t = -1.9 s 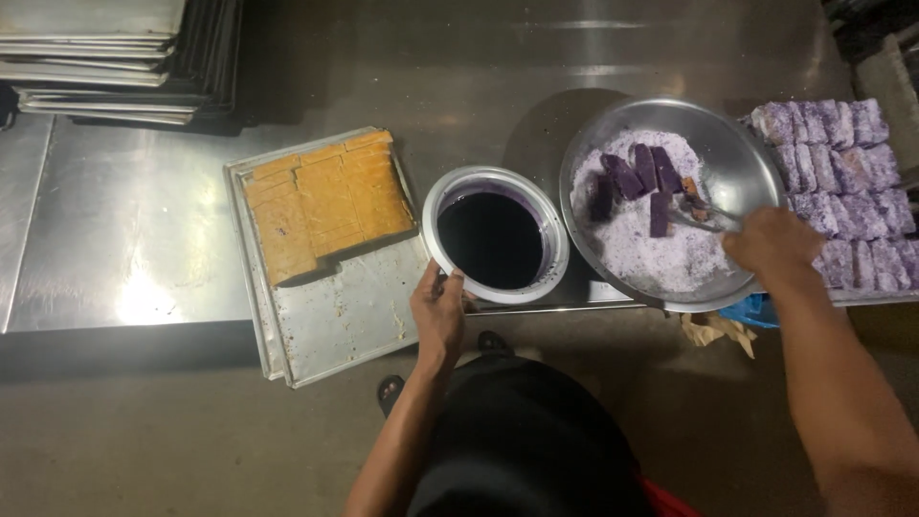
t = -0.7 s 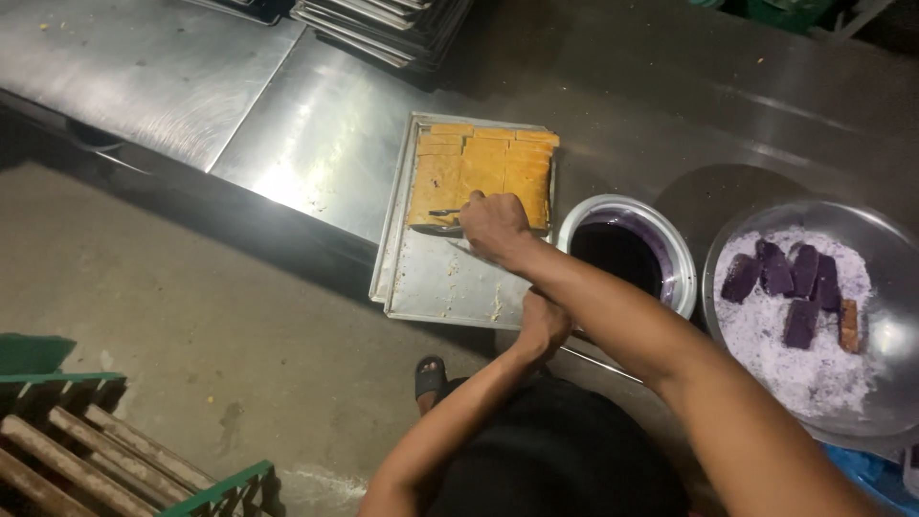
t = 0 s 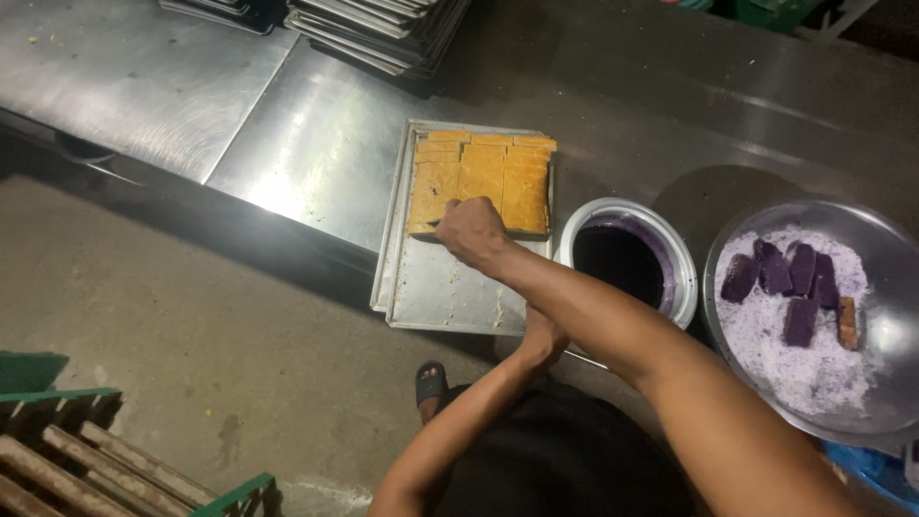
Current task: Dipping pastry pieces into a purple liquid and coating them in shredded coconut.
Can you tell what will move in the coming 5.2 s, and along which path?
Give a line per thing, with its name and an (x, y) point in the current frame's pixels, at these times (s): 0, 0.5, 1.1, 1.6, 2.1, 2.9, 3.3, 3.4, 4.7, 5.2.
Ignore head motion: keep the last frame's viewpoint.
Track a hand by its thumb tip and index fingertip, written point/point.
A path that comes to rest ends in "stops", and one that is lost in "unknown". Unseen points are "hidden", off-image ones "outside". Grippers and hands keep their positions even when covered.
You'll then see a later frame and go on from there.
metal tongs: (439, 227) (510, 208) (687, 269) (670, 283) (663, 284) (686, 305) (689, 314) (689, 314) (827, 363) (774, 260)
pastry piece: (428, 230) (457, 204) (636, 250) (636, 271) (640, 279) (640, 260) (642, 263) (642, 263) (779, 310) (765, 322)
left hand: (582, 301)/(572, 290) (580, 294)/(585, 281) (581, 294)/(587, 278) (585, 295)/(586, 275) (586, 294)/(589, 273) (589, 297)/(594, 274) (596, 297)/(600, 273) (596, 297)/(600, 273) (597, 298)/(603, 282) (582, 299)/(586, 279)
right hand: (458, 231)/(462, 229) (537, 228)/(552, 225) (706, 291)/(721, 284) (684, 305)/(701, 306) (681, 311)/(695, 313) (694, 331)/(712, 322) (693, 340)/(714, 332) (693, 340)/(715, 333) (822, 385)/(844, 387) (777, 299)/(806, 283)

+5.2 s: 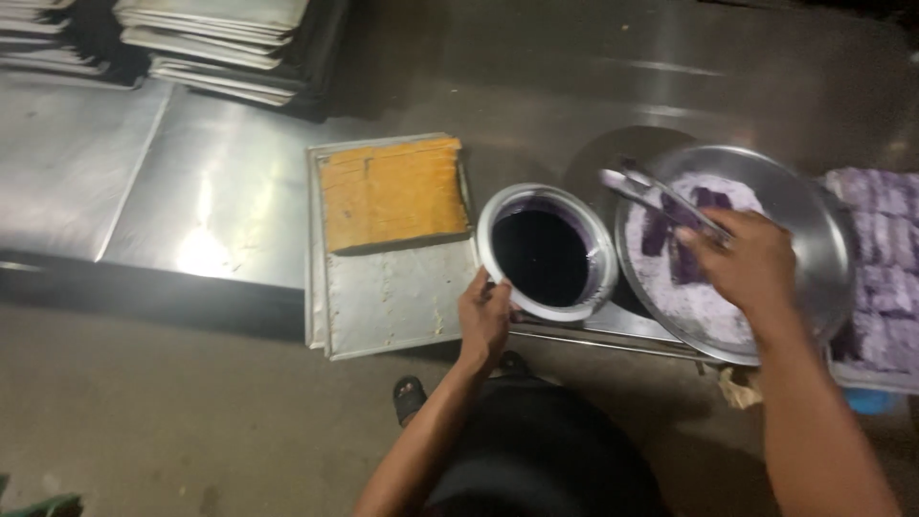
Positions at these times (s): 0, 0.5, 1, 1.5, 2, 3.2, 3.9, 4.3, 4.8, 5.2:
metal tongs: (668, 204) (419, 225) (405, 232) (417, 224) (594, 206) (579, 248) (593, 255) stops
pastry piece: (398, 236) (398, 236) (392, 234) (388, 229) (547, 210) (565, 252) (555, 230) (561, 224) stops
right hand: (677, 241)/(700, 219) (439, 228)/(442, 219) (426, 227)/(427, 223) (447, 230)/(451, 222) (610, 221)/(624, 210) (604, 265)/(613, 265) (607, 280)/(621, 264) (611, 281)/(627, 263) stops

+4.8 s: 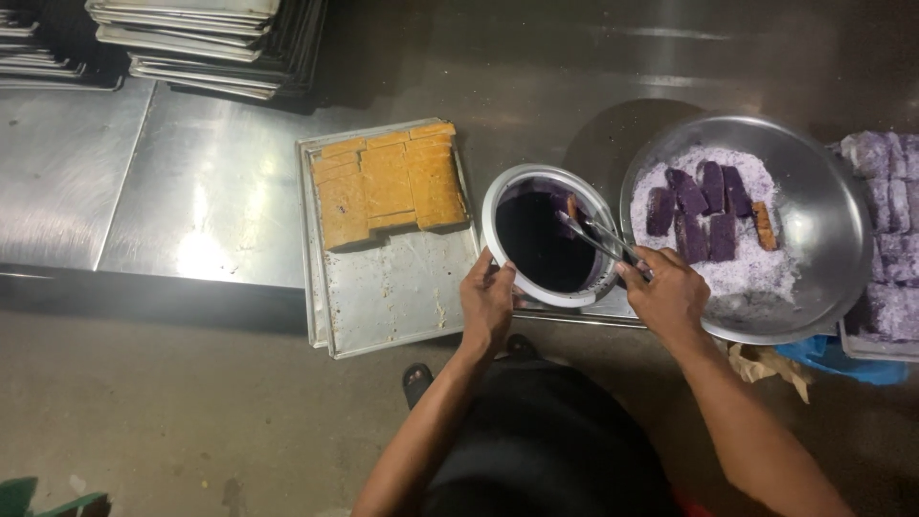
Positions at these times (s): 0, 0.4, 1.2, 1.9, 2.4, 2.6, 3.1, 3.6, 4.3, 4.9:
metal tongs: (606, 240) (605, 244) (703, 244) (774, 222) (451, 203) (442, 211) (438, 217) (445, 204) (583, 219) (570, 231)
pastry piece: (567, 214) (569, 216) (674, 204) (736, 260) stops
pastry piece: (442, 220) (442, 220) (442, 220) (442, 220) (442, 220) (442, 220) (434, 220) (426, 214) (554, 224) (564, 238)
left hand: (511, 264)/(511, 239) (513, 264)/(511, 236) (514, 262)/(516, 243) (508, 270)/(509, 249) (501, 270)/(498, 248) (506, 269)/(504, 250) (509, 267)/(507, 258) (507, 269)/(509, 254) stops
right hand: (619, 268)/(635, 249) (620, 271)/(636, 252) (718, 282)/(730, 272) (787, 256)/(828, 246) (488, 209)/(490, 195) (474, 210)/(471, 203) (457, 213)/(461, 210) (482, 210)/(487, 201) (614, 231)/(628, 227) (597, 240)/(604, 233)

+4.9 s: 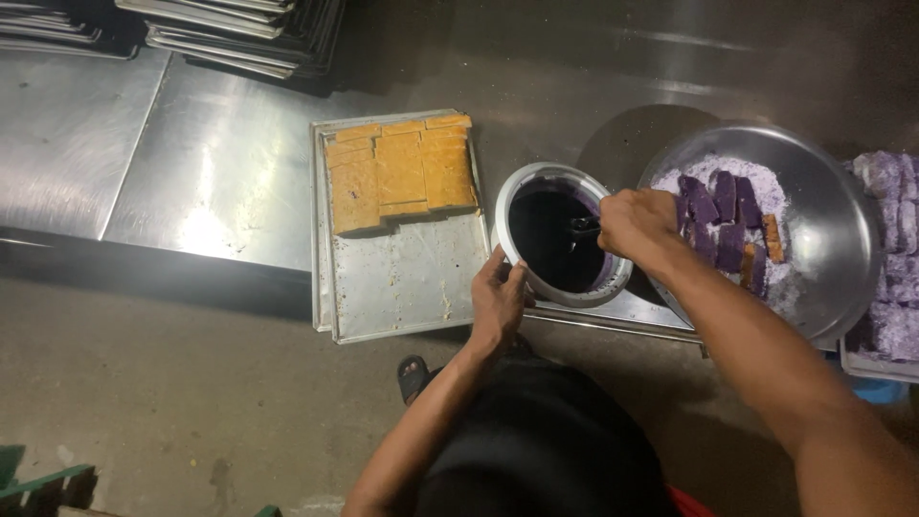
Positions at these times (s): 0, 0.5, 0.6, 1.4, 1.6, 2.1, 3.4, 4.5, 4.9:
metal tongs: (586, 227) (625, 230) (626, 232) (624, 235) (624, 236) (622, 241) (468, 184) (493, 170) (531, 147)
pastry piece: (577, 234) (567, 206) (573, 199) (576, 199) (576, 200) (572, 208) hidden hidden (671, 251)
pastry piece: (452, 203) (452, 203) (452, 203) (452, 203) (452, 203) (452, 203) (452, 203) (451, 179) (466, 149)
right hand: (612, 238)/(620, 231) (635, 253)/(653, 238) (639, 257)/(657, 241) (639, 265)/(656, 249) (639, 267)/(657, 250) (637, 269)/(653, 251) (503, 191)/(504, 182) (521, 182)/(536, 173) (561, 163)/(571, 138)

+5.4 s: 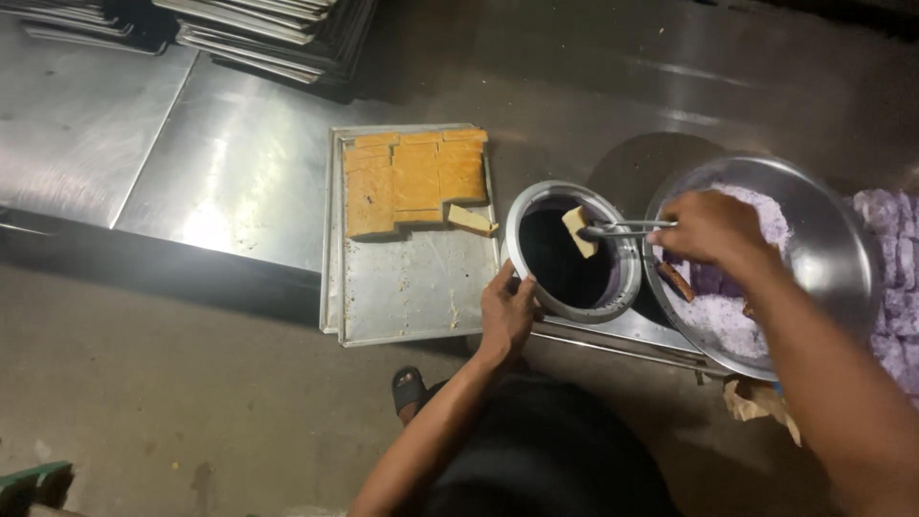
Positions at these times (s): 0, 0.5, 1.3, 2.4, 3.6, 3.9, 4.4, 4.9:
metal tongs: (626, 228) (605, 247) (602, 250) (614, 264) (757, 328) (721, 235) (472, 209) (473, 214)
pastry piece: (580, 231) (574, 244) (573, 244) (572, 233) (722, 310) stops
right hand: (652, 243)/(664, 232) (627, 260)/(645, 258) (625, 264)/(641, 264) (628, 289)/(644, 274) (765, 360)/(790, 355) (731, 275)/(762, 252) (494, 205)/(494, 195) (485, 207)/(490, 200)

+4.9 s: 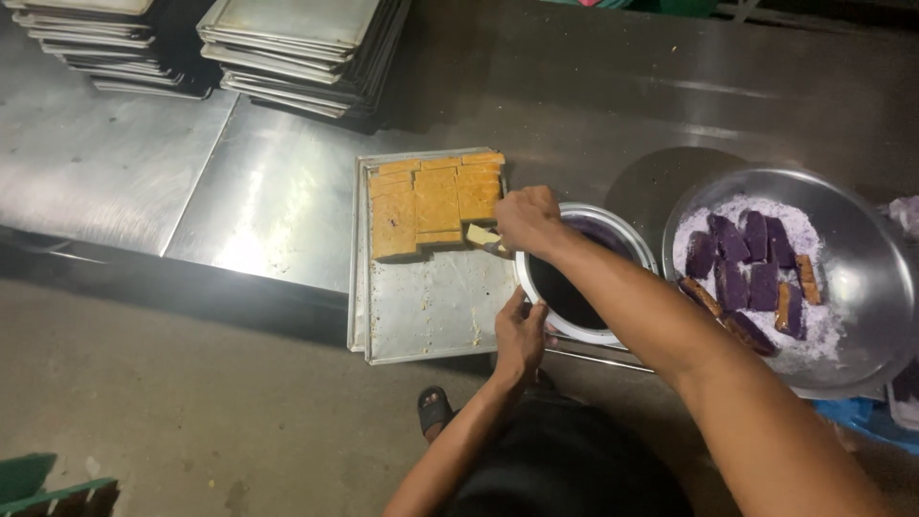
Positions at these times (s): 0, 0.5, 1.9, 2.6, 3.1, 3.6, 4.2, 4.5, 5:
metal tongs: (495, 237) (544, 201) (607, 275) (612, 274) (622, 273) (625, 284) (727, 301) (878, 362) (830, 290)
pastry piece: (485, 238) (499, 196) (593, 275) (586, 269) (577, 249) (580, 254) (676, 247) (836, 308) (808, 332)
right hand: (507, 230)/(512, 223) (570, 220)/(591, 208) (628, 297)/(640, 288) (632, 299)/(650, 298) (645, 302)/(659, 286) (646, 314)/(661, 294) (744, 336)/(750, 330) (880, 388)/(910, 396) (825, 327)/(870, 330)

